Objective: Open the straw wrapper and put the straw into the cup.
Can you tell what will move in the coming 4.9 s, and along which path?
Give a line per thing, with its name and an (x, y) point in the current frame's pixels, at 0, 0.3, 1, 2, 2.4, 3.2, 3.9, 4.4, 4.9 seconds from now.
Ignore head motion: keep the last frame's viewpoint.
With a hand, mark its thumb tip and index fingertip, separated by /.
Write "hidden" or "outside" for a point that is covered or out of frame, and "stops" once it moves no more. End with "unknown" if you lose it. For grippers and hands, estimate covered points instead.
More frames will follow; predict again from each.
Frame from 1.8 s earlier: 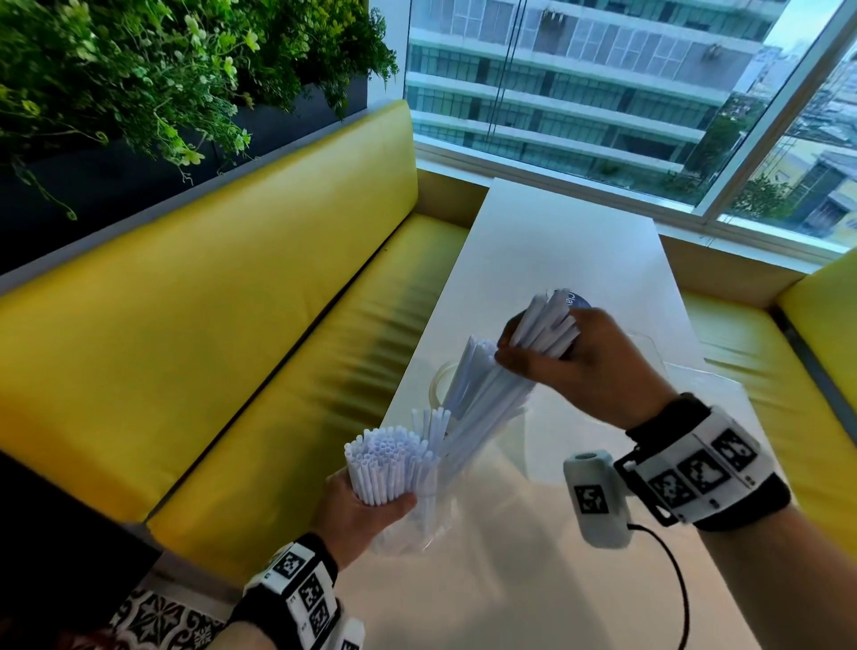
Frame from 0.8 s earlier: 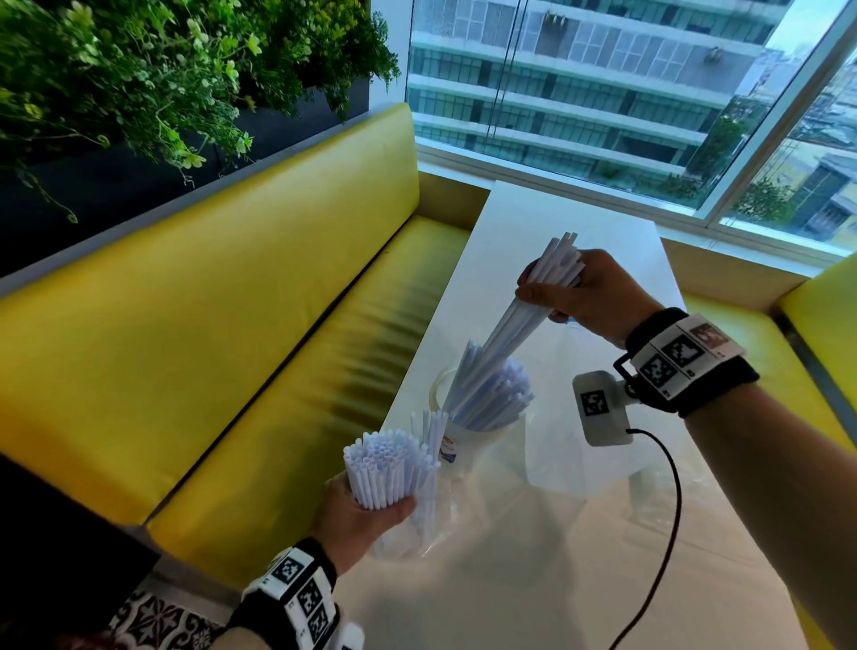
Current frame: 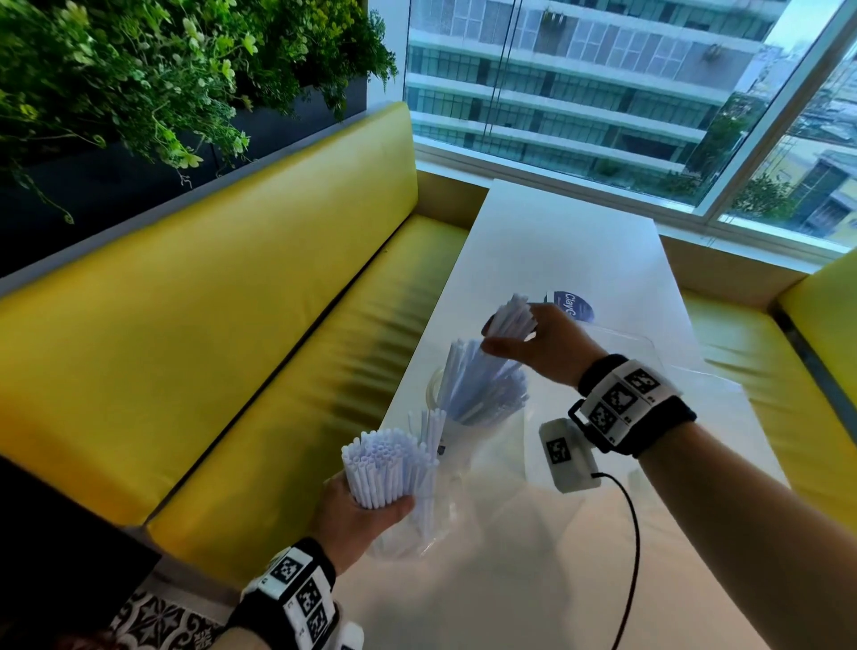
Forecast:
handful of white wrapped straws: (493, 351) (474, 378) hidden hidden hidden hidden hidden hidden hidden
handful of white wrapped straws: hidden hidden hidden hidden hidden (422, 464) (430, 467) (449, 448) (532, 354)
left hand: (419, 506)/(399, 473) (416, 504)/(399, 469) (412, 505)/(395, 475) (415, 503)/(391, 472) (415, 506)/(389, 480) (408, 510)/(389, 477) (410, 508)/(398, 466) (411, 507)/(391, 480) (411, 507)/(388, 491)
right hand: (485, 344)/(488, 330) (467, 361)/(480, 304) (439, 370)/(428, 337) (447, 474)/(412, 411) (470, 446)/(443, 437) (404, 504)/(422, 472) (407, 483)/(430, 482) (427, 456)/(450, 460) (541, 322)/(554, 340)

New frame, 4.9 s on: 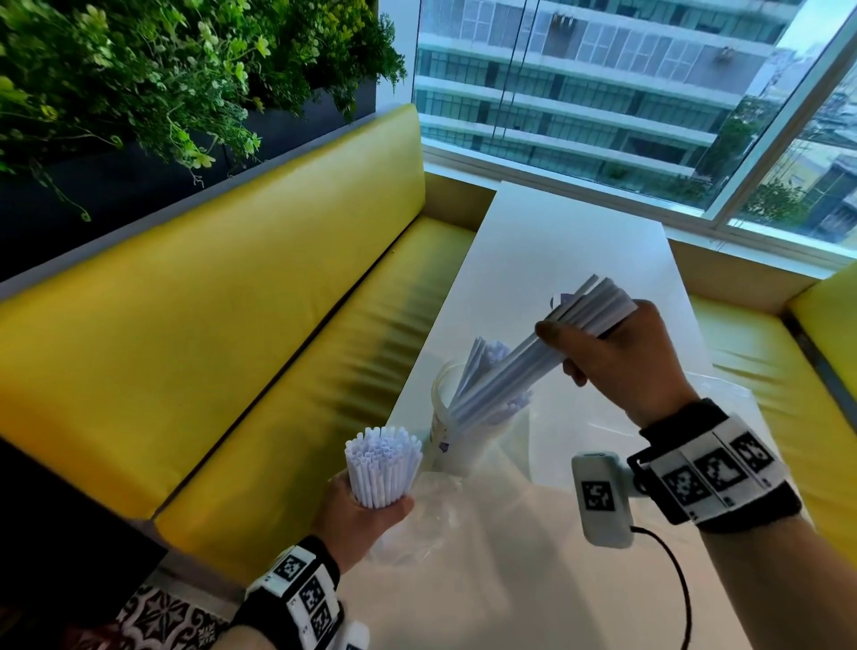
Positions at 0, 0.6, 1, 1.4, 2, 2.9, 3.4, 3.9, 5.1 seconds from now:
handful of white wrapped straws: (538, 354) (497, 373) hidden hidden hidden hidden hidden hidden hidden
handful of white wrapped straws: hidden hidden hidden hidden hidden (441, 466) (469, 434) (511, 353) hidden
left hand: (416, 505)/(393, 488) (418, 505)/(395, 480) (411, 504)/(393, 482) (410, 505)/(394, 483) (416, 501)/(396, 476) (426, 502)/(419, 457) (423, 498)/(410, 478) (425, 491)/(415, 465) (423, 492)/(409, 472)
right hand: (547, 323)/(560, 340) (484, 368)/(501, 332) (453, 388)/(460, 340) (434, 357)/(440, 333) (455, 350)/(451, 333) (424, 469)/(439, 475) (452, 444)/(468, 450) (494, 346)/(504, 345) (467, 358)/(456, 344)

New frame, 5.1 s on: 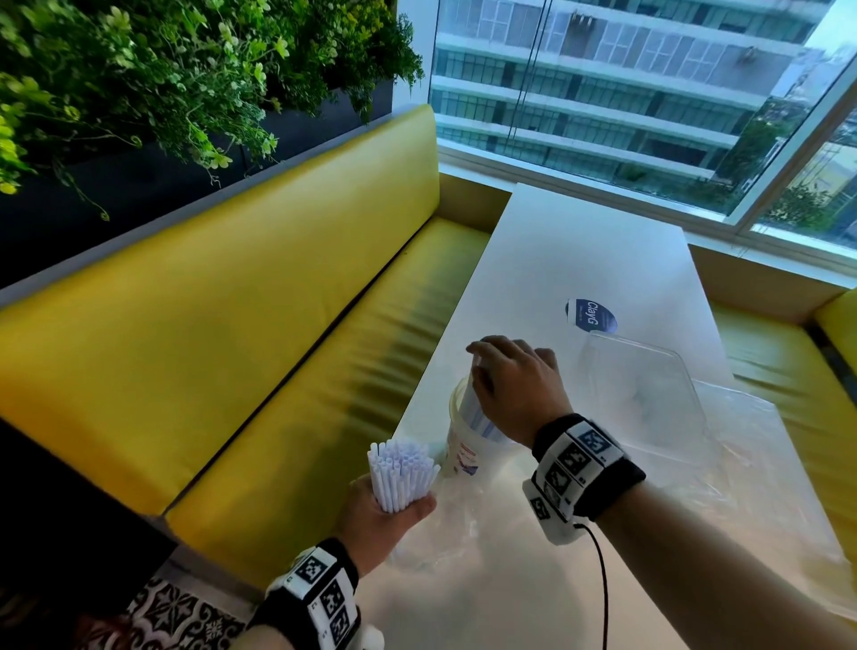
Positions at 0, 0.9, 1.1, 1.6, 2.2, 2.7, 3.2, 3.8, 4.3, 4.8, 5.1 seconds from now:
handful of white wrapped straws: hidden (434, 466) (442, 465) (445, 464) (470, 438) (564, 354) (502, 403) hidden hidden hidden hidden
clear plastic straw wrapper: (434, 536) (434, 542) (433, 541) (431, 541) (433, 540) (432, 533) (433, 532) (434, 535) (434, 536) (441, 552) (443, 554)
left hand: (433, 502)/(419, 482) (439, 504)/(436, 463) (443, 505)/(432, 462) (441, 503)/(431, 469) (438, 498)/(427, 473) (430, 496)/(425, 487) (431, 494)/(424, 487) (430, 496)/(425, 485) (437, 494)/(431, 474) (447, 515)/(431, 484) (456, 510)/(451, 470)
right hand: (481, 366)/(469, 351) (423, 478)/(442, 478) (430, 473)/(450, 479) (420, 475)/(438, 480) (457, 436)/(475, 450) (571, 325)/(607, 364) (498, 373)/(535, 308) (458, 377)/(462, 341) (435, 432)/(420, 383) (422, 484)/(437, 482) (425, 492)/(435, 486)

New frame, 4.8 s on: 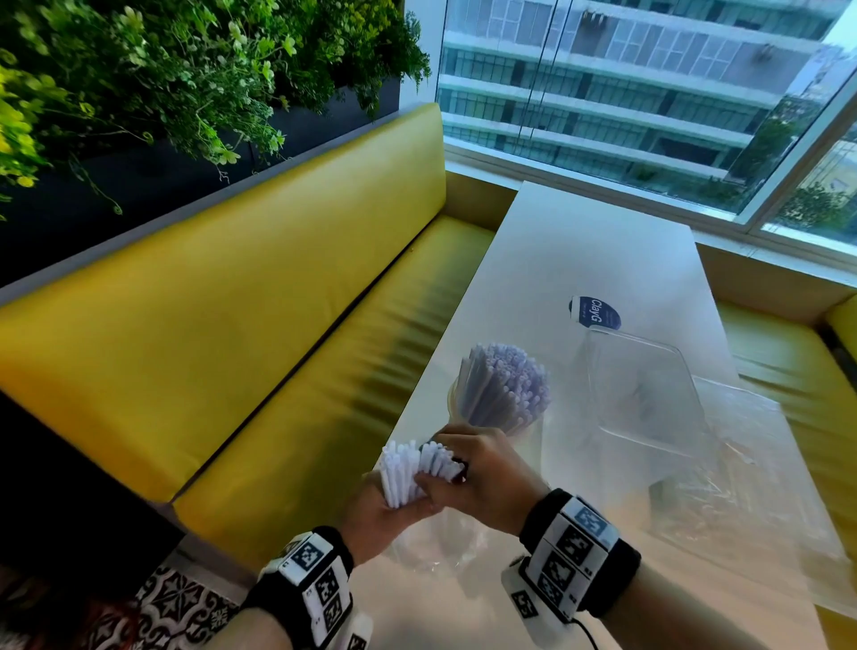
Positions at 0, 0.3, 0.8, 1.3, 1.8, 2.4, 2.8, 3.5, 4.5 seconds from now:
bundle of white wrapped straws: (402, 473) (401, 476) (406, 477) (406, 476) (406, 476) (406, 478) (404, 480) (416, 482) (471, 489)
handful of white wrapped straws: (439, 461) (447, 463) (465, 458) (552, 348) (492, 386) hidden hidden hidden hidden
left hand: (444, 502)/(430, 473) (453, 498)/(449, 459) (438, 497)/(440, 491) (439, 490)/(445, 475) (440, 489)/(451, 471) (437, 496)/(451, 493) (439, 491)/(453, 482) (444, 513)/(436, 479) (449, 559)/(448, 478)
right hand: (419, 471)/(435, 470) (422, 480)/(432, 474) (440, 465)/(463, 474) (547, 329)/(552, 328) (490, 360)/(519, 294) (455, 363)/(462, 334) (475, 358)/(460, 349) (409, 526)/(402, 462) (451, 500)/(462, 501)

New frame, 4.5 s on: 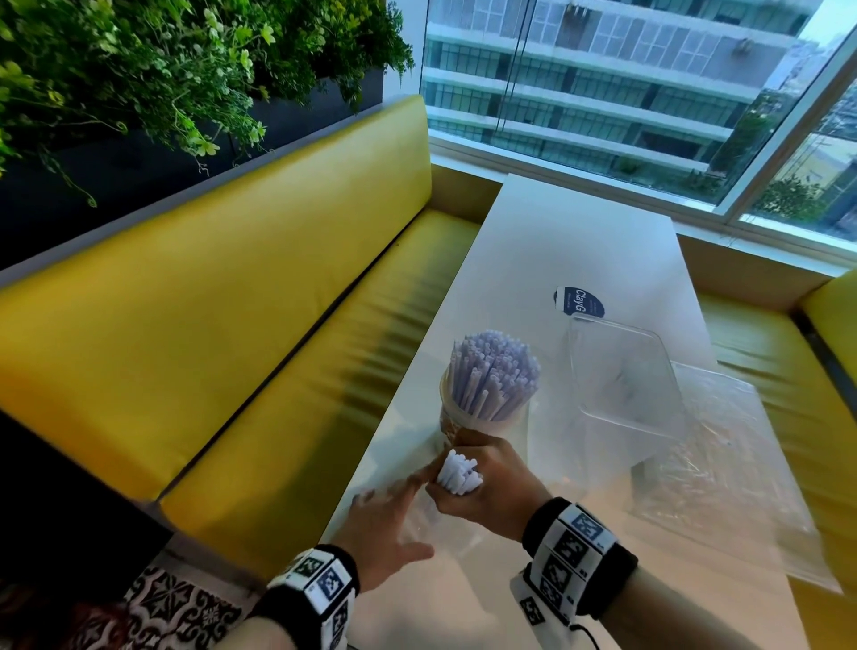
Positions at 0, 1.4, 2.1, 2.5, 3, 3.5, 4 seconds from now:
bundle of white wrapped straws: (458, 474) (510, 347) (485, 363) (469, 382) stops
clear plastic straw wrapper: (428, 525) (439, 502) (451, 521) (312, 547) (350, 440) (323, 459) (330, 459)
left hand: (438, 544)/(436, 466) (462, 550)/(490, 510) (475, 569)/(481, 537) (182, 603)/(174, 607) (392, 614)/(390, 589) (386, 458)/(370, 433) (364, 513)/(373, 483)
right hand: (438, 486)/(449, 487) (492, 355)/(501, 353) (461, 385)/(475, 350) (460, 362)/(463, 315) (467, 348)/(461, 321) (478, 348)/(470, 302) (480, 332)/(475, 313)

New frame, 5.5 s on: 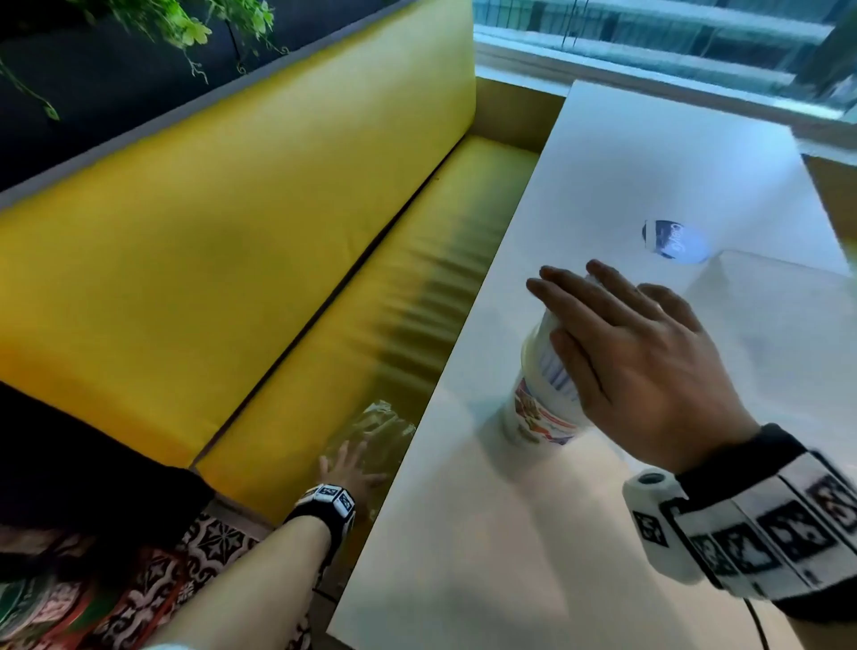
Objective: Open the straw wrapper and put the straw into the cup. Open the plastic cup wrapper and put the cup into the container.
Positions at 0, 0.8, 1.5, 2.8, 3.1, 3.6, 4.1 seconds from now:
clear plastic straw wrapper: (375, 436) (378, 442) (467, 499) (605, 544) stops
left hand: (375, 502)/(383, 470) (369, 475)/(376, 451) (446, 527)/(417, 482) unknown

